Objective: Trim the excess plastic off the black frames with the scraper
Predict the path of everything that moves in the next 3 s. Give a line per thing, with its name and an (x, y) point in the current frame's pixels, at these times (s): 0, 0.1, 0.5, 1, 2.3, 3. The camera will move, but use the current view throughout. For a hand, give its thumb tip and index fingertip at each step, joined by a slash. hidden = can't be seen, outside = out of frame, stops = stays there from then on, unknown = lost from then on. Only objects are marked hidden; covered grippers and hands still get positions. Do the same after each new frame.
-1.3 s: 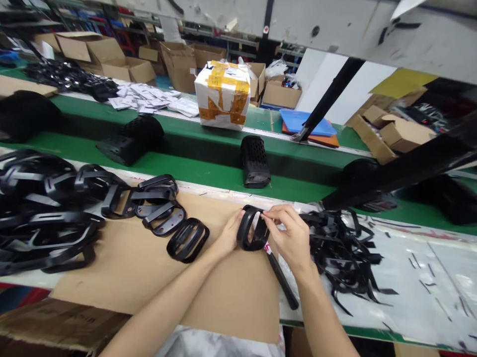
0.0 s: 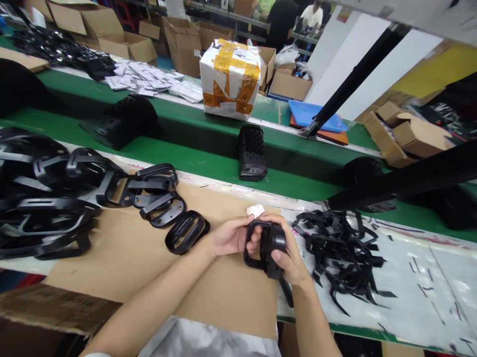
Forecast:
black plastic frame: (265, 247) (269, 249) (271, 252) (271, 257) (267, 237) (265, 240)
left hand: (257, 216)/(257, 231) (258, 219)/(257, 233) (259, 219)/(260, 236) (262, 224)/(259, 241) (267, 223)/(266, 223) (267, 223)/(263, 225)
right hand: (274, 252)/(263, 221) (276, 255)/(264, 223) (277, 257)/(266, 226) (278, 265)/(267, 229) (268, 241)/(270, 218) (267, 246)/(269, 220)

